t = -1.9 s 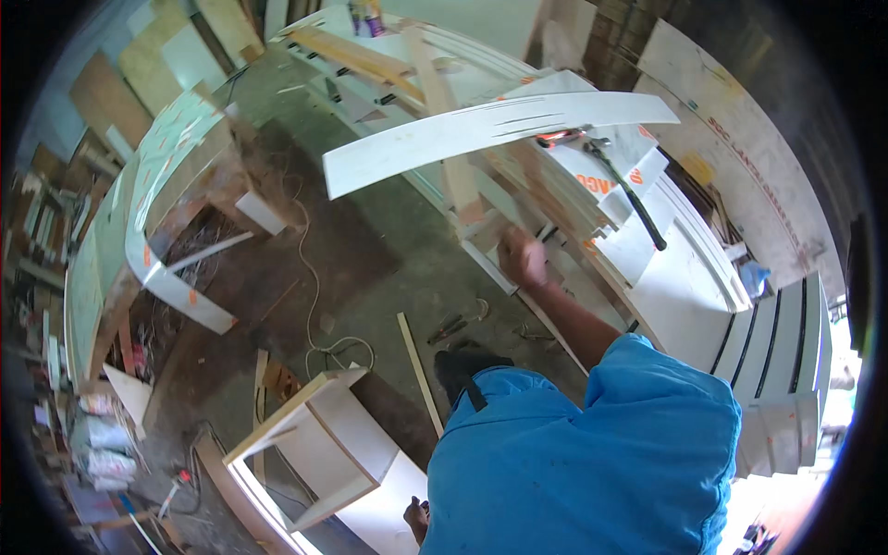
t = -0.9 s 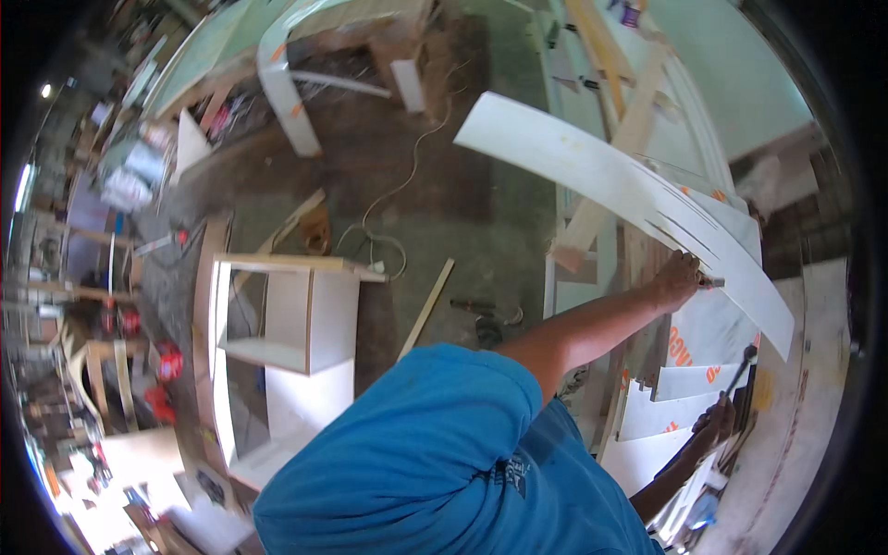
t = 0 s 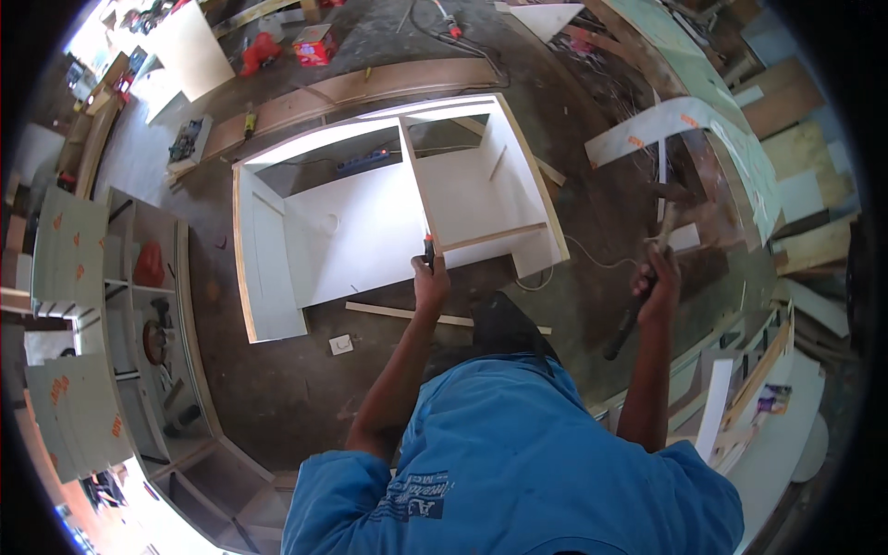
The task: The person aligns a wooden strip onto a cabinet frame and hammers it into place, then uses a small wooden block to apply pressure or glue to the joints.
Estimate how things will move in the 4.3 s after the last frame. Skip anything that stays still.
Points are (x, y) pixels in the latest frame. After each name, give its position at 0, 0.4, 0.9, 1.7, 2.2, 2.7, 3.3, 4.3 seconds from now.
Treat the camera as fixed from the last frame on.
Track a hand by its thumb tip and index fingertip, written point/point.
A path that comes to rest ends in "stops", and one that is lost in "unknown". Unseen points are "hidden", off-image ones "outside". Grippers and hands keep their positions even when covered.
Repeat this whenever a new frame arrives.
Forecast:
hammer with black grip: (649, 271) (541, 138) (492, 130) (489, 136) (488, 139) stops
orange and black utility knife: (429, 251) (431, 201) (413, 138) (409, 130) stops
left hand: (440, 254)/(430, 260) (437, 207)/(434, 217) (419, 143)/(416, 150) (414, 135)/(410, 141) stops
right hand: (657, 248)/(652, 245) (542, 156)/(543, 159) (498, 151)/(501, 153) unknown

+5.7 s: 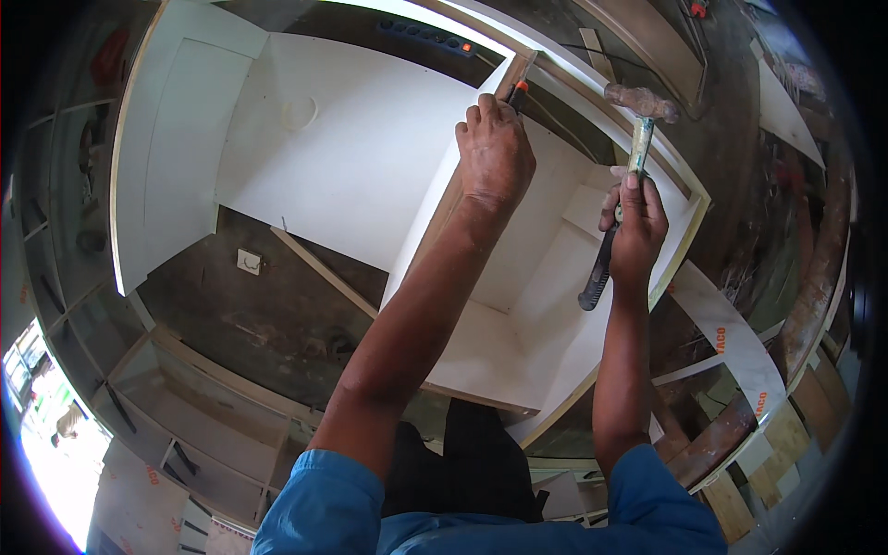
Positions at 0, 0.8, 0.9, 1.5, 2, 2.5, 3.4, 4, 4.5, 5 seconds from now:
hammer with black grip: (629, 183) (625, 171) (628, 173) (624, 175) (619, 162) (589, 114) (612, 120) (604, 117) (584, 109) (618, 122)
right hand: (634, 176)/(613, 173) (628, 164)/(612, 152) (627, 165)/(612, 155) (623, 170)/(609, 160) (617, 155)/(606, 144) (578, 114)/(587, 94) (602, 124)/(612, 101) (595, 118)/(602, 98) (580, 111)/(592, 91) (611, 120)/(619, 98)

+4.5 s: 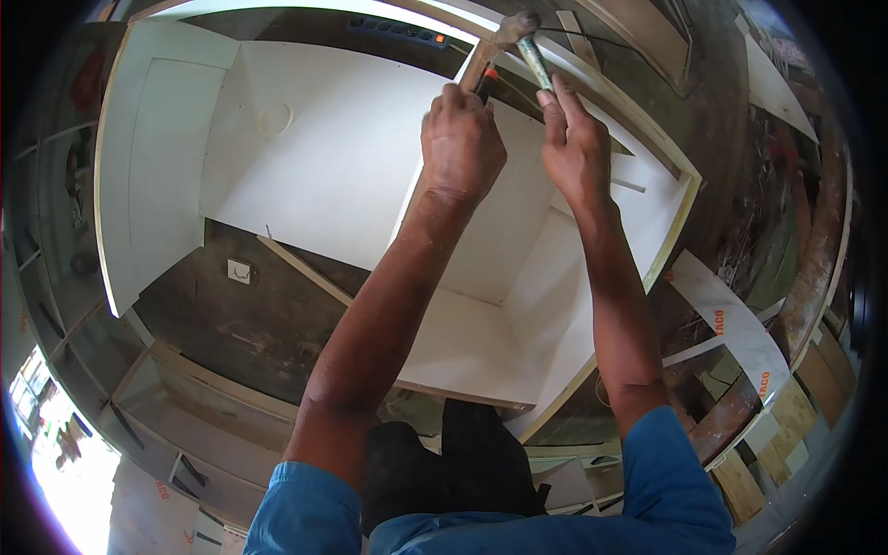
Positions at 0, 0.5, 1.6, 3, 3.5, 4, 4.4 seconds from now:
hammer with black grip: (552, 94) (589, 104) (602, 127) (599, 127) (566, 101) (550, 96) (600, 98)
right hand: (548, 97)/(560, 74) (580, 103)/(589, 79) (597, 123)/(602, 106) (595, 129)/(596, 113) (558, 102)/(570, 75) (552, 97)/(565, 71) (579, 99)/(595, 70)

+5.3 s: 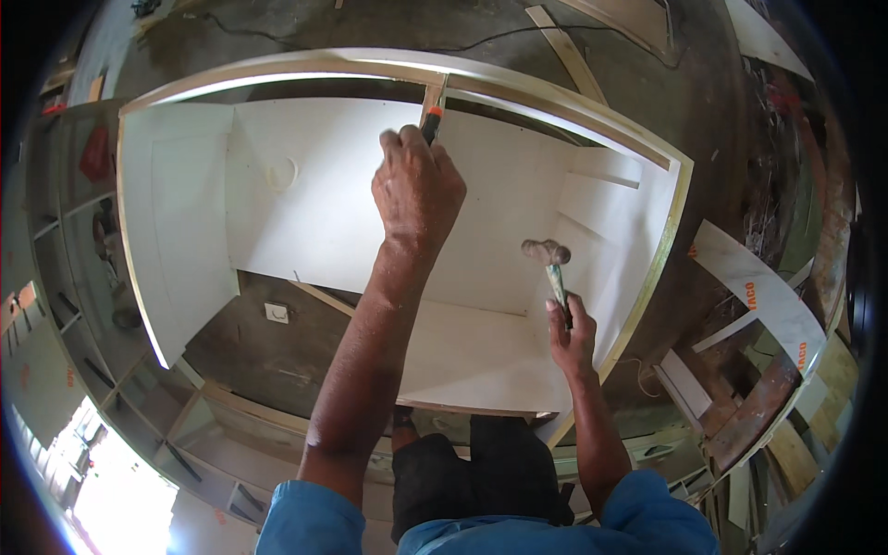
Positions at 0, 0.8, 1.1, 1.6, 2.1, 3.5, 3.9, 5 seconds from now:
hammer with black grip: (559, 291) (554, 344) (550, 341) (490, 116) (483, 104) (499, 320) (320, 488) outside
orange and black utility knife: (431, 125) (337, 141) (311, 137) (283, 476) (307, 485) (302, 530) outside outside
thin wooden edging strip: (271, 68) (257, 95) (236, 105) (255, 441) (273, 444) (289, 494) outside outside
left hand: (429, 146)/(417, 148) (333, 104)/(341, 116) (321, 101)/(325, 106) (292, 454)/(285, 445) (317, 473)/(313, 469) (323, 515)/(324, 512) outside outside
right hand: (552, 302)/(555, 299) (540, 355)/(556, 365) (549, 348)/(553, 350) (495, 132)/(486, 96) (486, 118)/(481, 92) (472, 303)/(493, 298) (348, 498)/(362, 495) outside

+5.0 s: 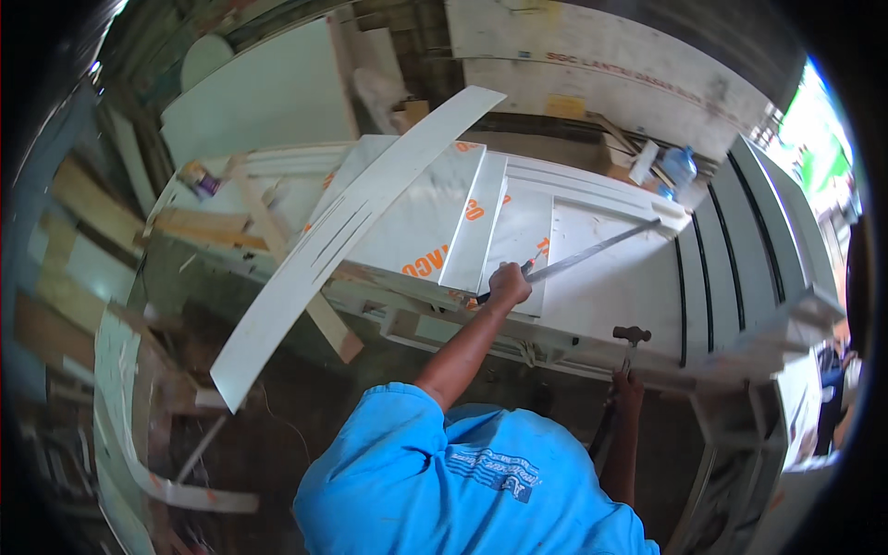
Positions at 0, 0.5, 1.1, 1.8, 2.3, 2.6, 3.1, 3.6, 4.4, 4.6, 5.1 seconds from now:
hammer with black grip: (622, 382) (623, 301) (627, 234) hidden hidden hidden hidden hidden hidden hidden hidden
orange and black utility knife: (519, 275) (513, 246) (514, 269) (514, 269) hidden hidden hidden hidden hidden hidden hidden
left hand: (520, 282)/(516, 274) (525, 253)/(503, 241) (473, 494)/(482, 497) (492, 532)/(505, 532) (518, 502)/(529, 500) (535, 484)/(544, 482) (573, 455)/(581, 447) (606, 436)/(609, 435) (601, 460)/(605, 451) (633, 415)/(638, 413) (640, 436)/(641, 427)
right hand: (617, 368)/(616, 378) (622, 290)/(623, 298) (607, 242)/(606, 243) unknown

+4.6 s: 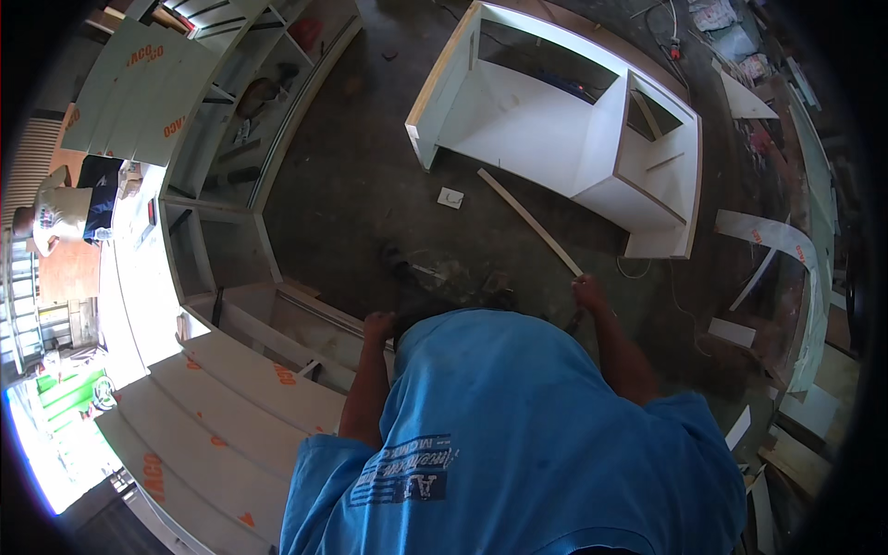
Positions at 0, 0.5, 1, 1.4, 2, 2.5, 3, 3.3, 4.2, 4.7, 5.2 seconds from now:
small white wooden block: (450, 197) (450, 197) (468, 188) (475, 197) (548, 146) (616, 145) (645, 125) (666, 144) (701, 218) (705, 221) (687, 209)
left hand: (405, 322)/(396, 321) (396, 291)/(388, 295) (401, 284)/(373, 276) (400, 281)/(373, 273) (544, 136)/(538, 144) (605, 132)/(598, 144) (627, 125)/(628, 133) (634, 135)/(631, 134) (639, 129)/(627, 132) stops
right hand: (581, 286)/(582, 288) (492, 247)/(493, 248) (473, 201)/(478, 192) (475, 213)/(481, 210) (565, 194)/(558, 192) (635, 261)/(635, 265) (660, 145)/(634, 127) (664, 158)/(650, 154) (687, 214)/(690, 240) (693, 217)/(694, 245) (674, 207)/(678, 233)

